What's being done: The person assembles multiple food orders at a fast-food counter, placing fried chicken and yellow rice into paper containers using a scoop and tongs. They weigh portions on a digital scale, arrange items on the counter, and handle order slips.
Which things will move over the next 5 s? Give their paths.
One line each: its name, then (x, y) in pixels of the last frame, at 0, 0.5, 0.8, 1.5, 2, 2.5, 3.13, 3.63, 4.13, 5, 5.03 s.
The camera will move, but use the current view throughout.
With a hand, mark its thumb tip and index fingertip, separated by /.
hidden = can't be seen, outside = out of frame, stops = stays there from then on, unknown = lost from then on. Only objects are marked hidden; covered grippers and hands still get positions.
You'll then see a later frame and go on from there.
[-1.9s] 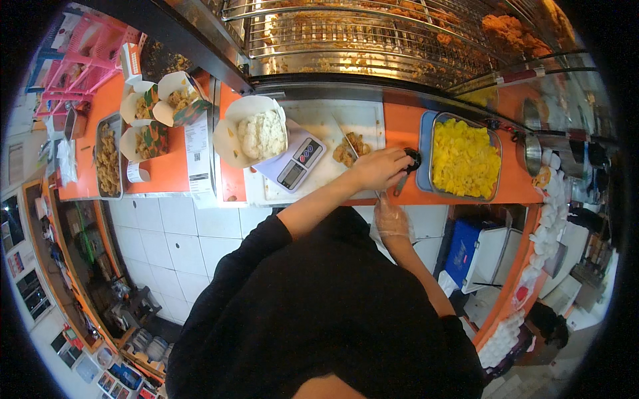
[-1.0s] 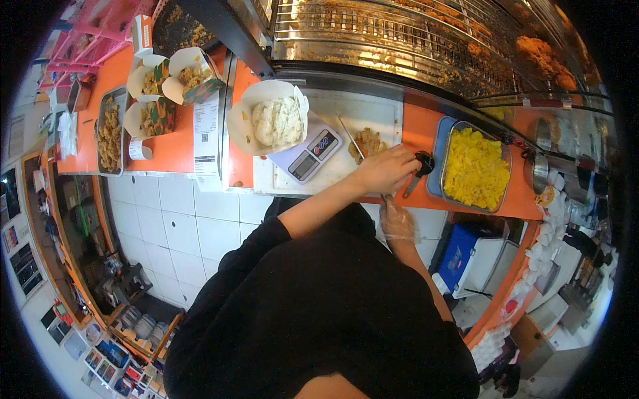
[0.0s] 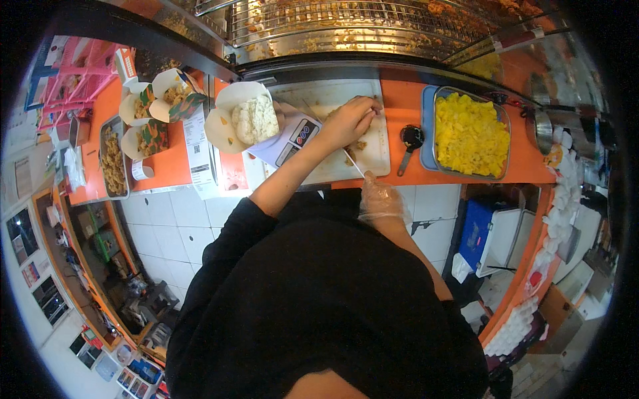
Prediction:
large knife with white handle: (344, 151) (346, 147) (348, 131) (343, 129) (342, 124) (345, 103) (344, 92) stops
chopped fried chicken pieces: (354, 147) (354, 147) (354, 147) (354, 147) (354, 147) (354, 147) (354, 147) (342, 130) (282, 105) (204, 144) (205, 143)
left hand: (373, 115)/(376, 111) (374, 114)/(377, 108) (370, 97)/(376, 91) (352, 95)/(359, 90) (350, 94)/(356, 87) (332, 95)/(345, 83) (268, 188)/(278, 184) (266, 181)/(276, 178) (225, 168)/(227, 160) (262, 161)/(225, 120) (264, 160)/(227, 117)
right hand: (367, 184)/(369, 181) (358, 175)/(361, 168) (375, 159)/(380, 154) (372, 160)/(372, 147) (373, 152)/(373, 142) (376, 120)/(378, 113) (349, 139)/(344, 98) (339, 129)/(338, 114) (327, 73)/(317, 65) (338, 129)/(342, 113) (330, 129)/(334, 111)

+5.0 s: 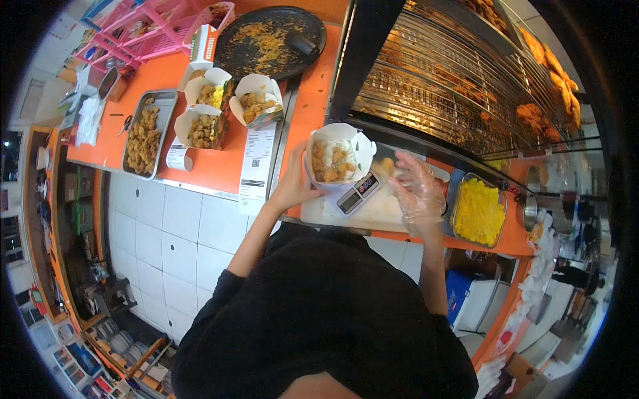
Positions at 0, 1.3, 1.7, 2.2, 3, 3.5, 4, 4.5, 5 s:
paper takeout box with rice: (338, 156) (241, 139) (242, 138) (243, 139) (245, 139) (260, 140) (267, 140) (244, 139) (242, 137)
black measuring scoop: hidden (428, 201) (469, 220) (464, 218) (474, 219) (326, 149) (279, 116) (487, 227) (471, 224)
left hand: (326, 192)/(306, 142) (242, 165)/(235, 155) (246, 165)/(230, 151) (247, 164)/(231, 151) (251, 166)/(241, 155) (259, 165)/(243, 149) (260, 168)/(247, 154) (250, 164)/(235, 152) (250, 164)/(237, 153)
right hand: (400, 183)/(406, 171) (428, 203)/(443, 198) (454, 213)/(477, 219) (453, 217)/(468, 216) (473, 221)/(475, 210) (323, 149)/(325, 136) (294, 143)/(291, 108) (464, 219)/(475, 218) (464, 224)/(475, 220)

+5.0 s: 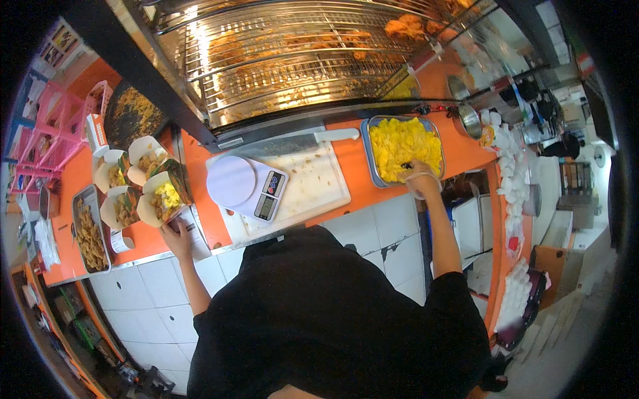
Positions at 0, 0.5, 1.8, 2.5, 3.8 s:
black measuring scoop: (407, 167) (397, 148) (408, 156) (258, 164) (410, 149)
left hand: (179, 220)/(165, 215) (179, 219)/(165, 215) (181, 220)/(164, 213) (186, 217)/(169, 211) (122, 267)/(125, 268)
right hand: (402, 170)/(413, 160) (387, 154)/(404, 140) (396, 162)/(415, 150) (263, 166)/(263, 155) (412, 150)/(415, 142)

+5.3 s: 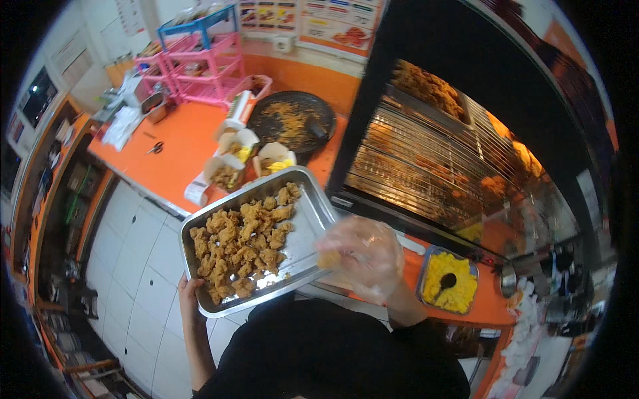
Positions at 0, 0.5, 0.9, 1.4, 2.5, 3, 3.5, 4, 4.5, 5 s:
metal tray of fried chicken bites: (260, 240) (433, 254) (461, 205) (470, 174) (502, 143) (497, 133) stops
small fried chicken bite: (329, 259) outside hidden hidden hidden hidden hidden hidden hidden hidden
sliding glass warmer door: (499, 195) (499, 195) (499, 195) (499, 195) (499, 195) (499, 195) (499, 195) (508, 206) (421, 163) (421, 163)
left hand: (199, 280)/(200, 265) (338, 261)/(340, 241) (395, 219)/(386, 196) (416, 197)/(412, 181) (507, 155)/(500, 164) (512, 145)/(505, 148) (383, 255)/(383, 233) (332, 278)/(328, 263) (473, 288)/(482, 256) (470, 281)/(480, 262)
right hand: (324, 259)/(321, 248) (484, 397)/(487, 393) outside (517, 338)/(510, 333) (480, 275)/(480, 269) (468, 231)/(486, 219) (454, 222)/(476, 212) (443, 206)/(468, 198) (481, 274)/(505, 272) (450, 325)/(457, 314)

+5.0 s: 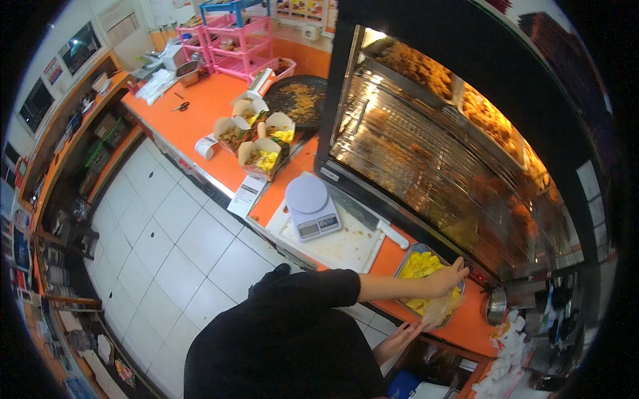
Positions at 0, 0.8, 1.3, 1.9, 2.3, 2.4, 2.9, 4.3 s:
long curled order receipt: (207, 147) (207, 147) (234, 140) (221, 108) (172, 91) (172, 97) (168, 81) (130, 94)
left hand: (450, 289)/(465, 271) (194, 208)/(197, 209) (235, 141)/(234, 133) (221, 107)/(228, 102) (164, 110)/(169, 105) (163, 115)/(169, 109) (153, 94)/(167, 81) (125, 94)/(125, 95)
right hand: (415, 328)/(427, 320) (250, 262)/(253, 259) (236, 229)/(241, 230) (193, 169)/(197, 171) (192, 117)/(195, 121) (183, 110)/(186, 113) (185, 75)/(194, 73) (141, 96)/(142, 97)

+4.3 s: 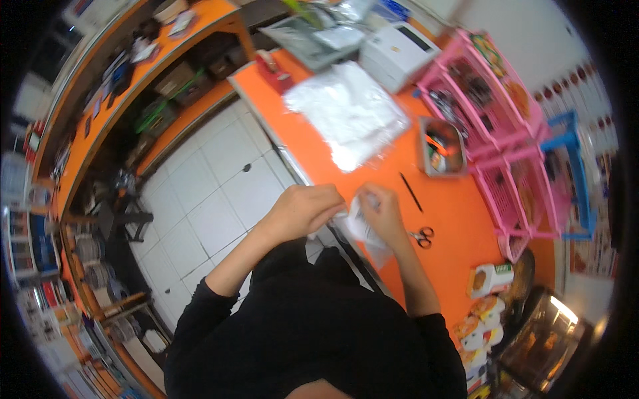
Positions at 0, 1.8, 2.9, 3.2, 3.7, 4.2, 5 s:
long curled order receipt: (361, 224) outside (106, 129) (113, 222) (310, 267) (379, 204) (378, 208)
left hand: (337, 203)/(332, 201) (148, 155)/(150, 159) (149, 162)/(153, 164) (138, 189)/(139, 198) (316, 211)/(332, 222) (386, 174)/(391, 166) (367, 210)/(380, 186)
right hand: (361, 194)/(361, 196) outside (59, 124)/(57, 123) (100, 252)/(104, 260) (322, 336)/(330, 338) (347, 251)/(344, 248) (402, 211)/(408, 203)

